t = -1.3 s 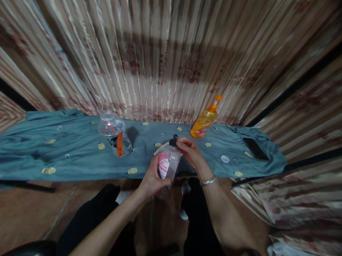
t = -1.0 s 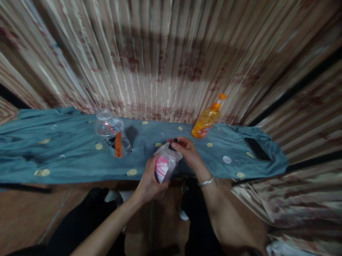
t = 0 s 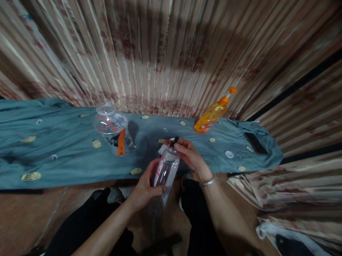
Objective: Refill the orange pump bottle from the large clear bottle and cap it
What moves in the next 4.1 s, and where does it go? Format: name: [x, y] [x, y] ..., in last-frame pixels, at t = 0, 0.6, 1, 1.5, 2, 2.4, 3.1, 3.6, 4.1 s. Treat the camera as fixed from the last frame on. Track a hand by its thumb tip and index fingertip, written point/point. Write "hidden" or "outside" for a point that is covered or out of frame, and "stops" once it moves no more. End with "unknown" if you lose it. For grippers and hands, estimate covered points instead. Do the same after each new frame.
small clear bottle with pink label: [165, 179] [162, 177] [162, 176] [166, 165] [164, 155] [166, 151] [184, 134] stops
black bottle cap: [174, 142] [172, 140] [173, 139] [195, 138] [202, 145] stops
left hand: [168, 188]/[162, 162] [163, 185]/[161, 160] [165, 185]/[163, 159] [170, 175]/[161, 149] [169, 165]/[157, 142] [171, 164]/[158, 139] [138, 154]/[126, 144] [130, 148]/[104, 134] [131, 148]/[111, 140]
right hand: [174, 144]/[172, 145] [174, 143]/[171, 142] [173, 141]/[171, 143] [190, 140]/[192, 138] [200, 145]/[202, 139] [170, 164]/[165, 146] [175, 150]/[177, 136] [178, 150]/[177, 138] [175, 146]/[177, 137]

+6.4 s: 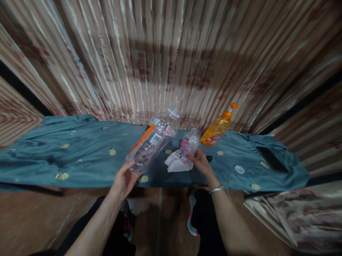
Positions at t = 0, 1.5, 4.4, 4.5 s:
large clear bottle with orange stripe: [152, 144] hidden [145, 139] [145, 138]

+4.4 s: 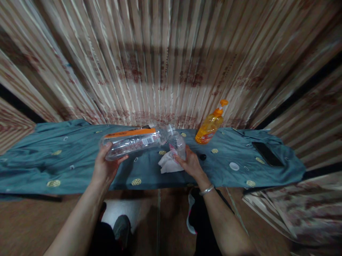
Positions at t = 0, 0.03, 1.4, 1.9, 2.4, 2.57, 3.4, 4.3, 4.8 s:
left hand: [115, 142]/[113, 141] [115, 142]/[113, 141] [112, 145]/[105, 136] [113, 147]/[102, 137] [112, 147]/[103, 138] [112, 147]/[104, 139] [112, 147]/[99, 135] [111, 150]/[96, 134] [111, 150]/[96, 135]

